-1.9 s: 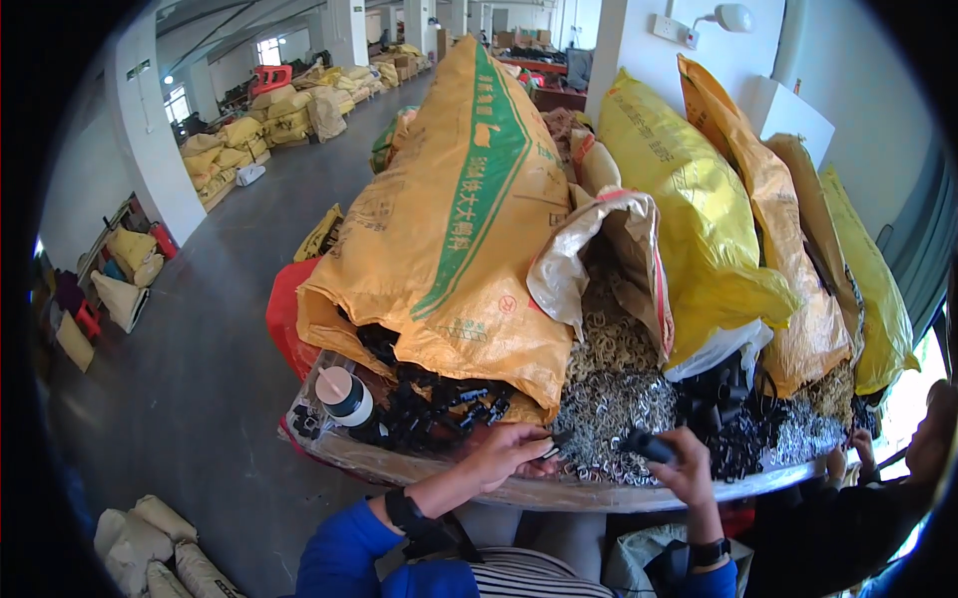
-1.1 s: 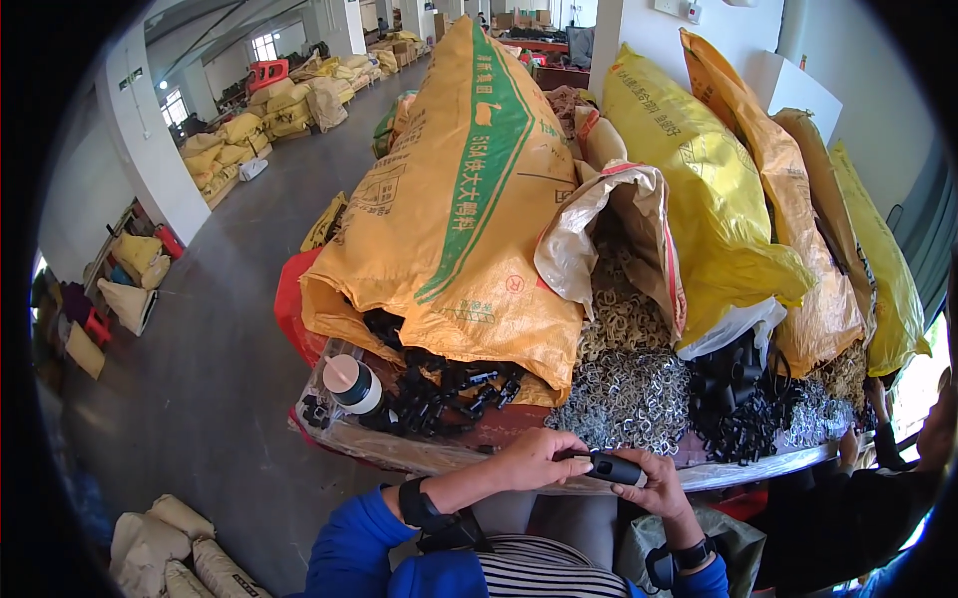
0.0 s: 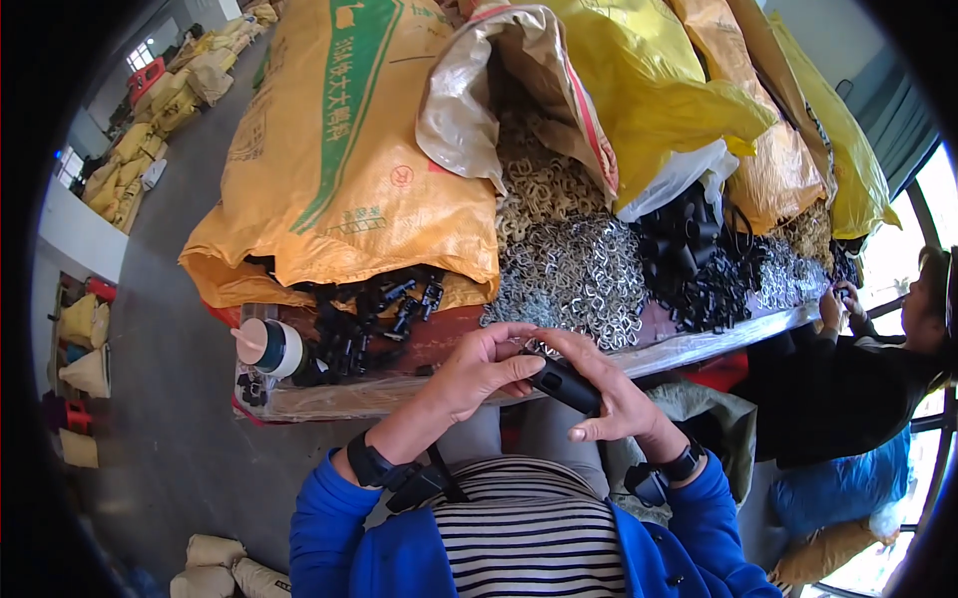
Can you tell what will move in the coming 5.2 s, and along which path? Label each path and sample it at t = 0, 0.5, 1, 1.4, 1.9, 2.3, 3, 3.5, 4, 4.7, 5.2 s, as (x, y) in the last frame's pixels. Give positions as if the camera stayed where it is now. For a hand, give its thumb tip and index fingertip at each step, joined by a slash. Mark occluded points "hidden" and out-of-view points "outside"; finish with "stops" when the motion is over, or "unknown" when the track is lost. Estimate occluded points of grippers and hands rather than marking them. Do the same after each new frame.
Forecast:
black plastic handle shell with strap: (564, 384) (571, 391) (576, 401) (584, 403) (689, 442) hidden hidden hidden hidden hidden hidden
left hand: (538, 359)/(542, 332) (555, 387)/(558, 353) (567, 415)/(575, 366) (566, 402)/(567, 359) (475, 377)/(468, 337) (429, 364)/(426, 352) (503, 362)/(497, 350) (538, 352)/(533, 343) (535, 355)/(533, 350) (443, 316)/(435, 294) (475, 372)/(497, 359)
right hand: (562, 436)/(553, 336) (576, 434)/(547, 354) (595, 430)/(565, 358) (611, 402)/(569, 367) (680, 436)/(684, 429) (614, 379)/(616, 372) (560, 340)/(562, 340) (550, 340)/(551, 349) (549, 347)/(546, 356) (536, 370)/(538, 371) (534, 366)/(536, 368)

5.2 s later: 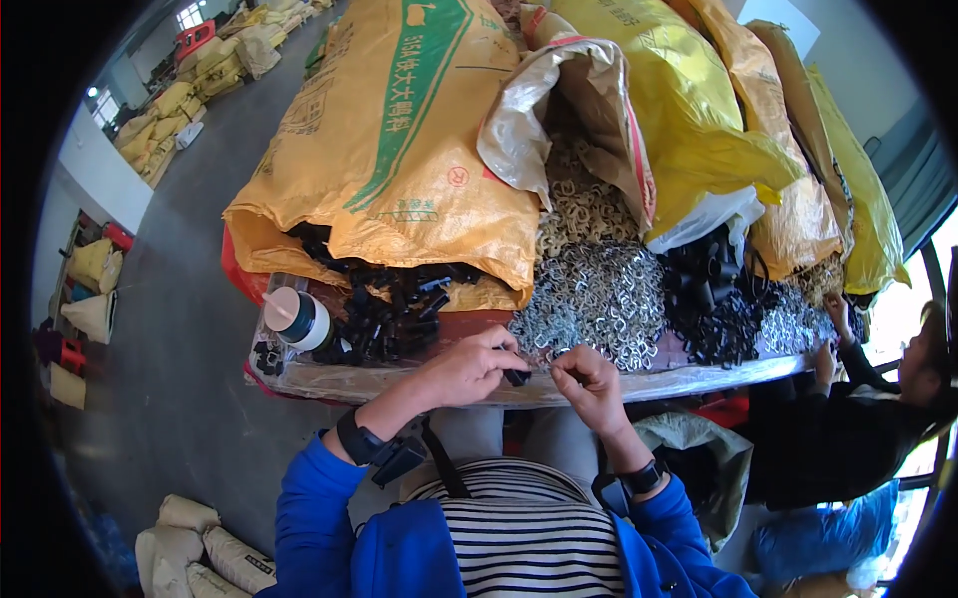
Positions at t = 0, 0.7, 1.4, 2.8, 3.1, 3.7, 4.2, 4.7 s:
small black plastic insert: (515, 374) (545, 380) (553, 374) (502, 377) (421, 359) (409, 361) (402, 360) (413, 407)
left hand: (498, 371)/(521, 362) (534, 380)/(546, 364) (536, 379)/(550, 373) (486, 386)/(502, 381) (407, 370)/(423, 360) (392, 369)/(404, 361) (388, 370)/(400, 363) (395, 414)/(416, 404)
right hand: (555, 374)/(557, 375) (559, 376)/(562, 377) (558, 395)/(560, 391) (534, 377)/(539, 373) (485, 375)/(483, 362) (458, 368)/(449, 356) (448, 364)/(451, 351) (379, 352)/(386, 340)

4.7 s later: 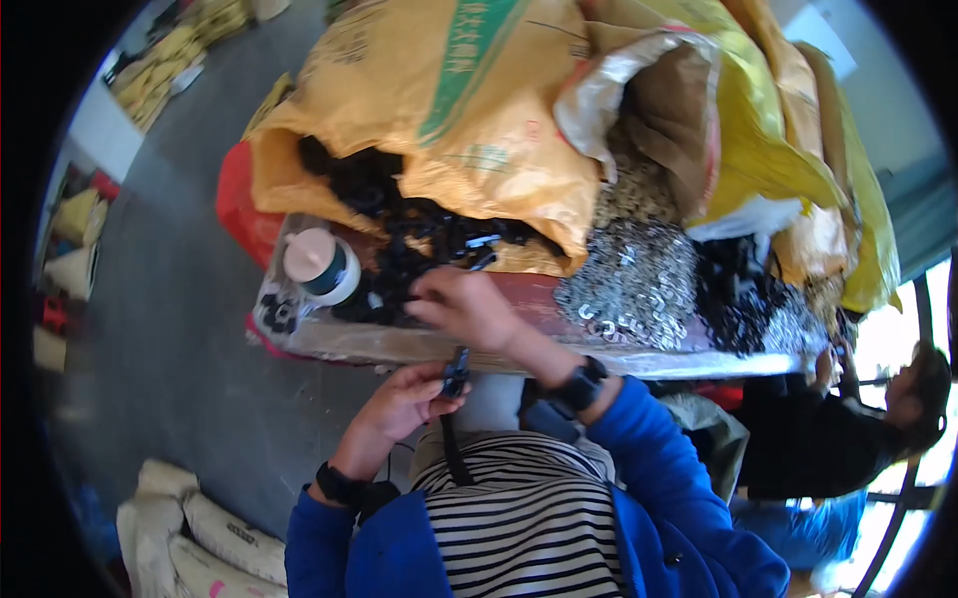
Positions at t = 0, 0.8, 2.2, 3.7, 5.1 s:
small black plastic insert: (455, 374) (544, 345) (605, 337) (605, 338) (550, 317)
left hand: (436, 381)/(456, 370) (528, 349)/(541, 344) (589, 343)/(602, 338) (589, 345)/(601, 338) (541, 320)/(551, 318)
right hand: (424, 310)/(431, 297) (682, 351)/(686, 345) (643, 348)/(635, 351) (619, 352)/(625, 348) (598, 234)/(601, 232)

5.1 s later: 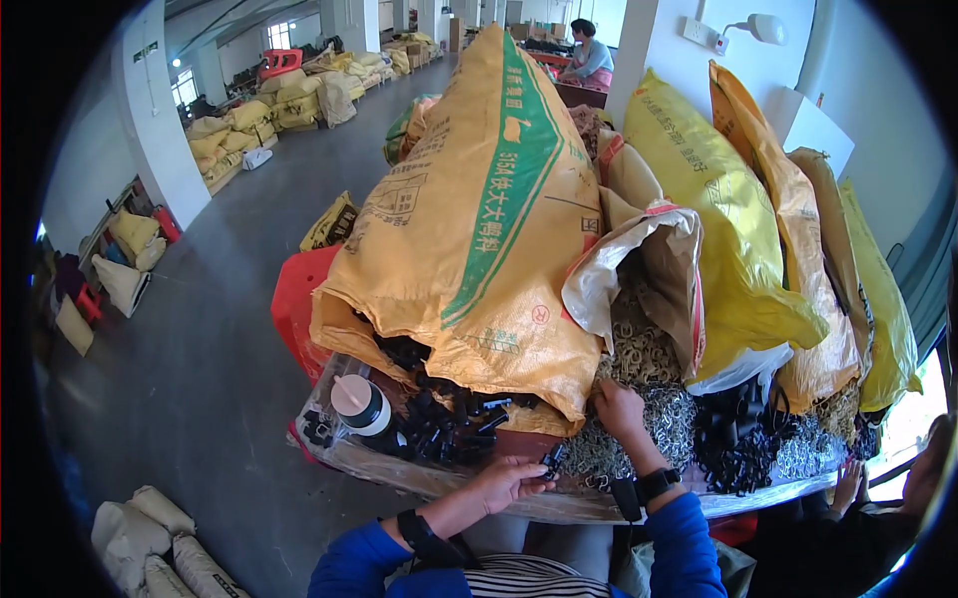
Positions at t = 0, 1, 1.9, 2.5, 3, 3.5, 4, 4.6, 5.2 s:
small black plastic insert: (549, 466) (583, 452) (572, 471) (581, 464) (575, 477) (582, 486) (595, 486) (583, 476) (579, 495)
beige plastic ring clip: hidden (616, 434) (569, 478) (579, 471) (574, 484) (583, 488) (590, 491) (578, 481) hidden
small black plastic button: hidden hidden hidden hidden (666, 471) (590, 484) hidden hidden hidden
black plastic handle shell with strap: hidden hidden hidden hidden hidden hidden hidden (733, 429) (654, 489)
left hand: (540, 468)/(550, 466) (573, 460)/(581, 456) (564, 474)/(572, 475) (572, 465)/(577, 469) (565, 479)/(573, 479) (576, 485)/(586, 483) (586, 480)/(592, 488) (575, 471)/(580, 475) (565, 492)/(569, 491)
right hand: (602, 392)/(604, 390) (626, 433)/(619, 439) (650, 475)/(657, 462) (692, 466)/(698, 464) (667, 474)/(666, 468) (591, 492)/(592, 478) (610, 492)/(620, 477) (731, 438)/(743, 429) (685, 472)/(664, 463)

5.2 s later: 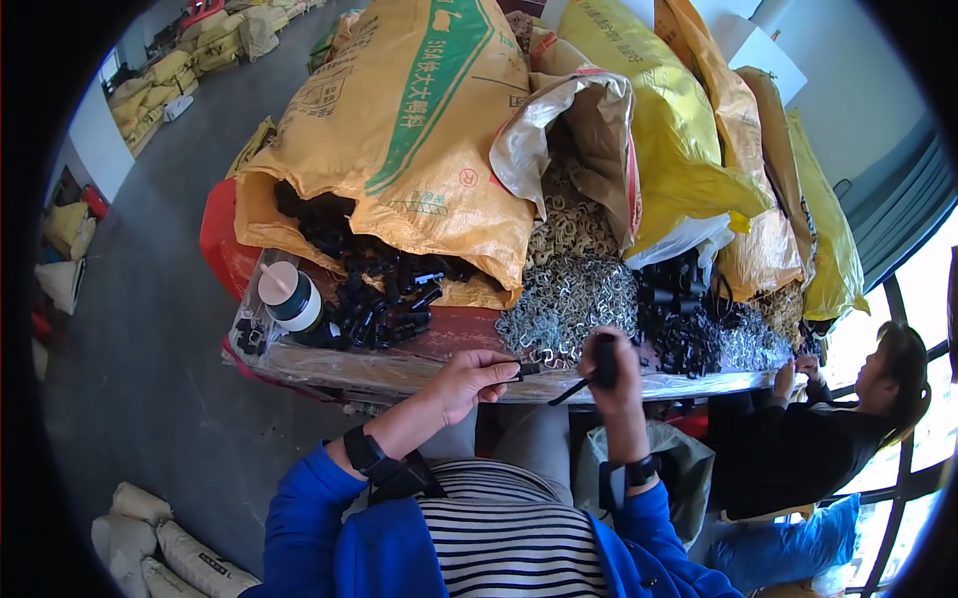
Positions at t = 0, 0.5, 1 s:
black plastic handle shell with strap: (605, 360) (558, 378) (571, 401)
left hand: (511, 367)/(515, 366) (545, 372)/(544, 369) (554, 385)/(554, 370)
right hand: (635, 341)/(611, 332) (553, 353)/(549, 359) (576, 421)/(547, 368)

